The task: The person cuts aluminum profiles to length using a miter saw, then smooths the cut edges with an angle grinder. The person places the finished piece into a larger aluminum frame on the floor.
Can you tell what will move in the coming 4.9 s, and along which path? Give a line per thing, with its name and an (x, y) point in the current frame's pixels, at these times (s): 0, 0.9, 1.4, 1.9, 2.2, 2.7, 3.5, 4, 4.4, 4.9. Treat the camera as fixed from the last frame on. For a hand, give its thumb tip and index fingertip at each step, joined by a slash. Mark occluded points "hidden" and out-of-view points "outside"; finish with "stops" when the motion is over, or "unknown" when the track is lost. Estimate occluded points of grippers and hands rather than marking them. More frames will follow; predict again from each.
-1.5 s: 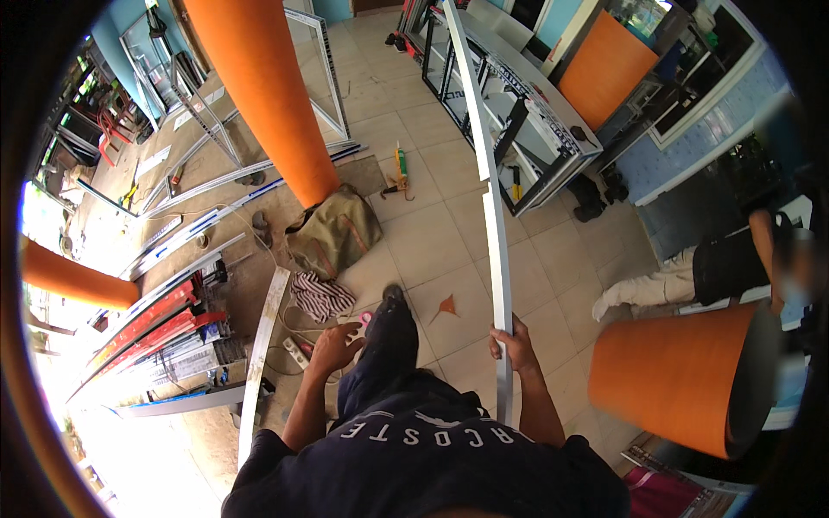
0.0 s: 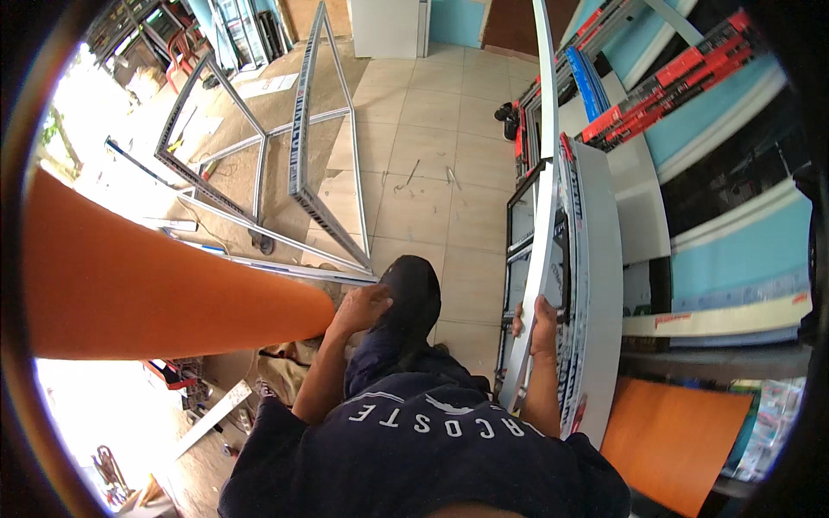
long light-gray aluminum profile: (548, 168) (466, 15) outside outside outside outside outside (255, 8) (241, 26) (225, 42)
left hand: (389, 302)/(386, 290) (424, 83)/(422, 84) (389, 47)/(385, 49) outside outside outside outside outside outside/(341, 2) (345, 7)/(350, 11)
right hand: (542, 296)/(525, 304) (491, 75)/(483, 86) (444, 5)/(432, 14) outside outside outside (269, 13)/(258, 15) (215, 35)/(212, 36) (176, 60)/(173, 61) (166, 78)/(164, 78)

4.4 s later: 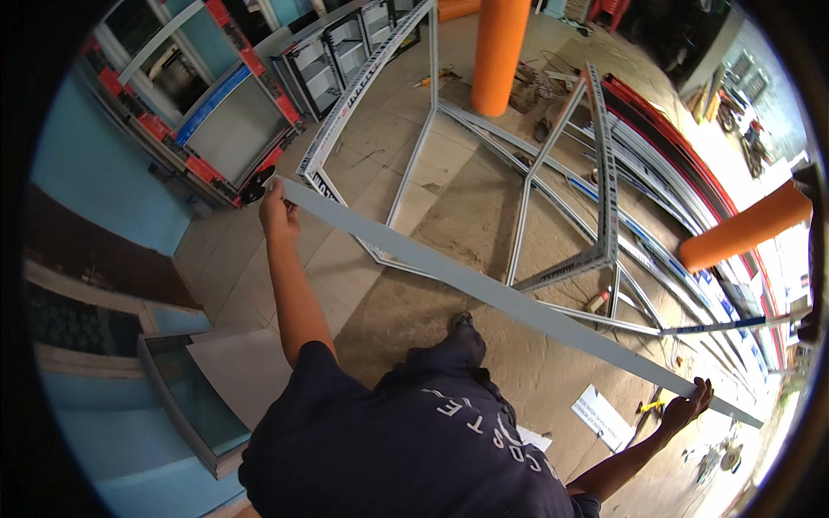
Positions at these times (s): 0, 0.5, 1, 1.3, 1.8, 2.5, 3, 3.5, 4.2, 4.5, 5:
long light-gray aluminum profile: (518, 307) (559, 251) (570, 231) (576, 236) (593, 241) (593, 262) (591, 265) (593, 259) (572, 247) (566, 244) (565, 240)
left hand: (275, 179)/(282, 177) (288, 174)/(288, 172) (294, 172)/(290, 172) (284, 187)/(280, 184) (296, 174)/(288, 175) (290, 172)/(284, 173) (293, 173)/(286, 174) (294, 171)/(291, 173) (300, 173)/(299, 175) (308, 183)/(300, 175) (316, 181)/(304, 171)
right hand: (691, 392)/(700, 380) (699, 309)/(702, 294) (697, 282)/(698, 266) (683, 277)/(684, 260) (682, 272)/(682, 262) (678, 294)/(678, 281) (674, 302)/(675, 285) (658, 291)/(671, 269) (606, 272)/(619, 253) stops

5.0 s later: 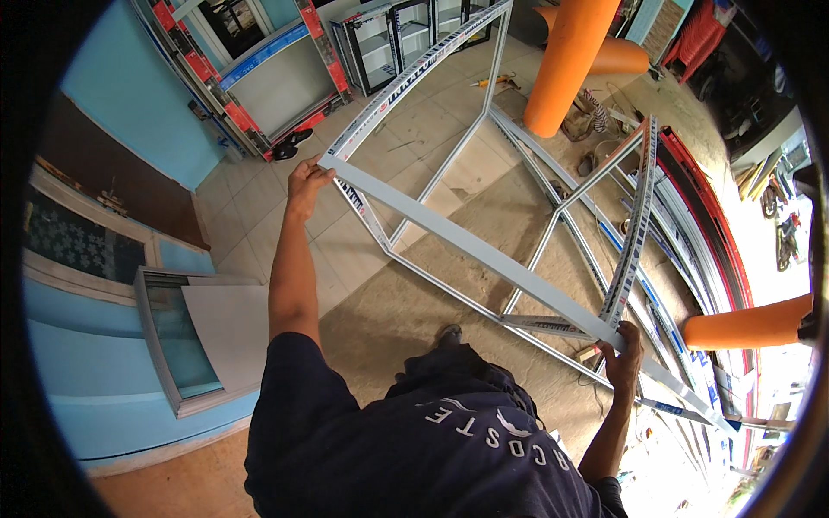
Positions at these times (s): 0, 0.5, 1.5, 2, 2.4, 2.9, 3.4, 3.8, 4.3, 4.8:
long light-gray aluminum profile: (563, 306) (561, 305) (568, 309) (577, 317) (584, 321) (579, 319) stops
left hand: (333, 171)/(325, 156) (332, 169)/(326, 157) (335, 168)/(326, 156) (322, 163)/(315, 154) (315, 161)/(311, 152) (306, 161)/(311, 150) (307, 158)/(311, 146) (312, 161)/(309, 157) (316, 163)/(307, 162) (314, 165)/(302, 162)
right hand: (601, 345)/(620, 327) (603, 345)/(614, 329) (600, 344)/(613, 327) (594, 343)/(610, 326) (596, 342)/(616, 321) (587, 338)/(608, 318) (587, 335)/(606, 318) (591, 334)/(605, 318) (587, 336)/(604, 320) (597, 337)/(608, 322)

